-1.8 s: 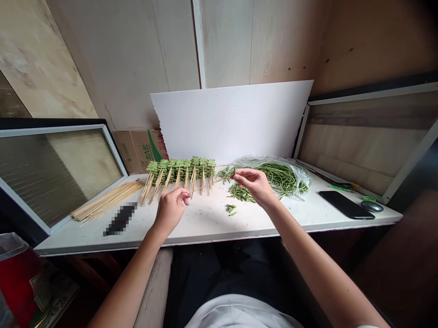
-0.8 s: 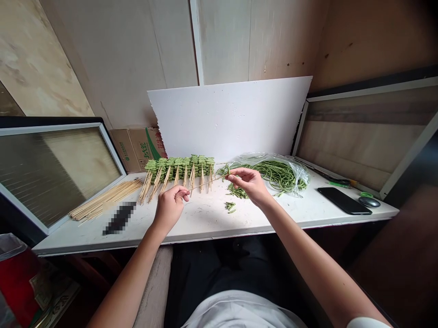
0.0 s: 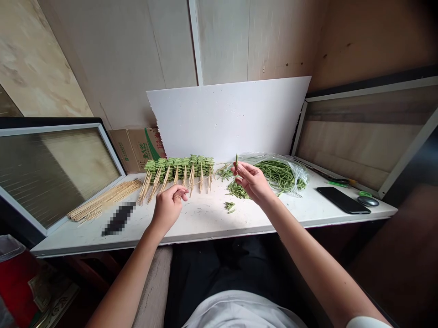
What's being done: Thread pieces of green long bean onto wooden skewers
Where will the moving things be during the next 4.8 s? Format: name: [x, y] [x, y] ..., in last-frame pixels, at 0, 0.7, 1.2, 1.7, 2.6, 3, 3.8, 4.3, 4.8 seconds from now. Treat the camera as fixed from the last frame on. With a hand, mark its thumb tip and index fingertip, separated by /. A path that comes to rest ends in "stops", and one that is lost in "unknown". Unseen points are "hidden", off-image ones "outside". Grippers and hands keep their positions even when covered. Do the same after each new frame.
green long bean piece: [236, 162] [234, 164] [235, 164] [234, 166] [232, 169] [235, 163] [234, 167] [237, 164] [228, 177]
left hand: [182, 189]/[188, 193] [183, 190]/[188, 193] [184, 189]/[189, 193] [184, 190]/[189, 195] [182, 193]/[189, 195] [188, 189]/[188, 189] [184, 192]/[189, 195] [192, 192]/[191, 194] [189, 193]/[194, 199]
right hand: [238, 167]/[234, 166] [239, 166]/[234, 168] [238, 166]/[234, 168] [237, 167]/[233, 170] [235, 169]/[232, 172] [237, 167]/[234, 167] [234, 171]/[233, 170] [238, 167]/[236, 168] [225, 179]/[225, 178]

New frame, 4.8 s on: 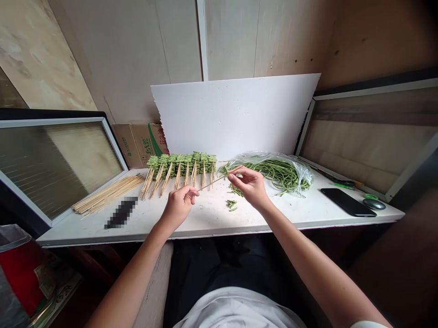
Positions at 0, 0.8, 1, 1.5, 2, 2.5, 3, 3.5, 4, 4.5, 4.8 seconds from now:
green long bean piece: [232, 174] [238, 160] [240, 161] [245, 158] [243, 158] [240, 159] [239, 159] [239, 160] [239, 161] stops
left hand: [192, 189]/[197, 195] [190, 185]/[193, 191] [190, 185]/[192, 191] [191, 186]/[193, 192] [191, 186]/[193, 191] [190, 186]/[192, 191] [190, 186]/[193, 191] [190, 187]/[192, 192] [188, 188]/[192, 192] [182, 191]/[190, 191] [181, 191]/[191, 191]
right hand: [230, 176]/[229, 176] [241, 164]/[237, 164] [242, 165]/[240, 160] [245, 161]/[240, 161] [245, 163]/[240, 160] [243, 162]/[237, 164] [243, 163]/[237, 164] [242, 164]/[237, 165] [241, 164]/[240, 169] [238, 166]/[237, 170] [238, 167]/[236, 169]

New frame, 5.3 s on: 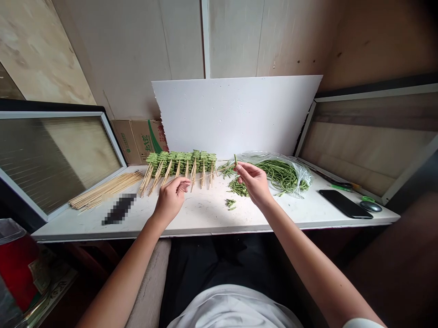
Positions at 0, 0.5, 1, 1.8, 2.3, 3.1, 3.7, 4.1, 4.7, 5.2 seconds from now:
green long bean piece: [235, 161] [240, 159] [236, 163] [234, 162] [232, 164] [226, 169] [221, 174] [222, 174] [217, 172] [216, 173]
left hand: [187, 183]/[191, 183] [189, 185]/[191, 186] [185, 185]/[188, 189] [185, 186]/[186, 189] [184, 187]/[187, 190] [188, 188]/[191, 192] [191, 188]/[196, 192] stops
right hand: [238, 167]/[236, 164] [240, 166]/[240, 164] [236, 169]/[236, 168] [235, 169]/[233, 168] [233, 171]/[232, 168] [226, 176]/[226, 175] [222, 180]/[222, 180] [222, 180]/[222, 180] [224, 183]/[220, 178] [231, 202]/[230, 202]

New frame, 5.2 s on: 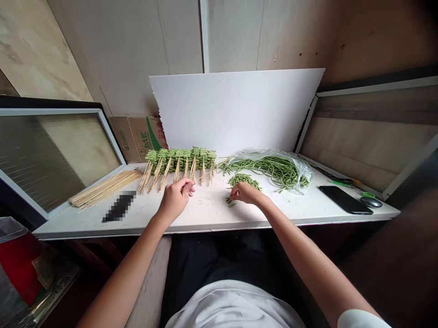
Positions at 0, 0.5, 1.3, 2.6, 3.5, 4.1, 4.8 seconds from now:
green long bean piece: [231, 197] [233, 175] [241, 161] [234, 165] [235, 165] [234, 165] [230, 171]
left hand: [192, 183]/[194, 187] [193, 183]/[195, 186] [192, 184]/[196, 187] [186, 188]/[193, 189] [185, 182]/[190, 185] [182, 184]/[190, 186] [179, 183]/[187, 185]
right hand: [231, 199]/[230, 199] [232, 175]/[231, 176] [243, 160]/[237, 162] [237, 164]/[233, 166] [236, 165]/[234, 167] [235, 166]/[233, 169] [230, 169]/[228, 173]

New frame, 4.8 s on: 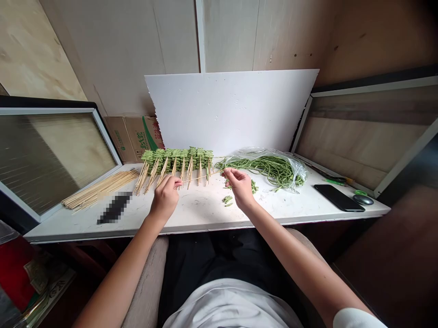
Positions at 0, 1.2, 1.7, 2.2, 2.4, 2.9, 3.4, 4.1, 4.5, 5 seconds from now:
green long bean piece: [224, 171] [215, 182] [216, 178] [225, 168] [230, 164] [231, 162] [228, 163] [225, 164] stops
right hand: [225, 169]/[223, 172] [214, 178]/[213, 181] [213, 178]/[212, 178] [225, 170]/[225, 171] [230, 167]/[228, 165] [232, 164]/[229, 163] [231, 164]/[226, 164] [228, 166]/[225, 166] [228, 166]/[226, 169] [227, 167]/[223, 171]

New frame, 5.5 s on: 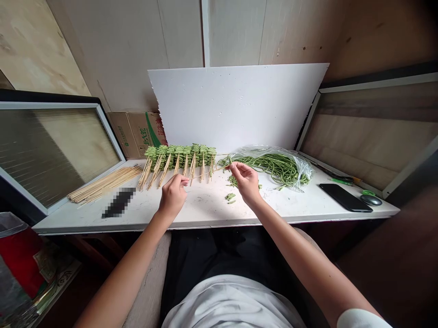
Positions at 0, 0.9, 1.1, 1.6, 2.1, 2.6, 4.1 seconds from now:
green long bean piece: [229, 164] [227, 166] [226, 165] [218, 170] [215, 168] [214, 172] [217, 172]
green long bean piece: hidden hidden hidden hidden hidden [230, 196] [233, 165]
left hand: [179, 185]/[187, 183] [176, 184]/[185, 184] [178, 186]/[188, 185] [185, 184]/[195, 183] [185, 183]/[193, 182] [188, 182]/[193, 182] [189, 183]/[195, 183]
right hand: [231, 164]/[228, 167] [228, 167]/[225, 170] [226, 169]/[223, 171] [220, 174]/[219, 176] [227, 183]/[224, 184] [230, 199]/[229, 196] [237, 164]/[232, 165]

